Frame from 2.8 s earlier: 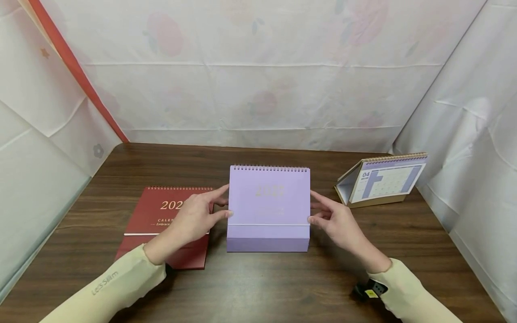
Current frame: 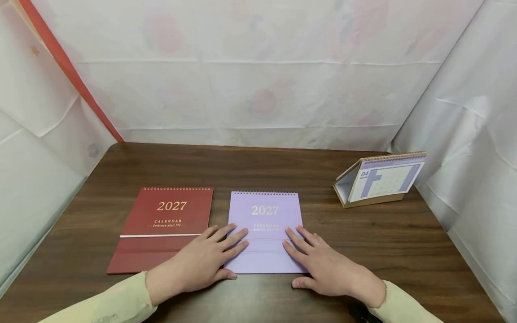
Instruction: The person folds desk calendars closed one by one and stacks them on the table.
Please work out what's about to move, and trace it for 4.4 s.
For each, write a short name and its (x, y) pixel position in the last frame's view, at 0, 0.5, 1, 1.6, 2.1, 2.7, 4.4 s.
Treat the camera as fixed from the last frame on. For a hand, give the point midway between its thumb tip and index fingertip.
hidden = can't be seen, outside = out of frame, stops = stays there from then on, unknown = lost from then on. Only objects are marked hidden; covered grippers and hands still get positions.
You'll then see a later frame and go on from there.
purple desk calendar: (265, 231) (266, 232) (265, 231) (266, 232) (267, 231) (267, 233) (173, 223)
left hand: (236, 260) (236, 257) (227, 236) (224, 222) (224, 220) (223, 224) (131, 203)
right hand: (279, 265) (282, 259) (289, 245) (290, 251) (294, 241) (298, 227) (208, 219)

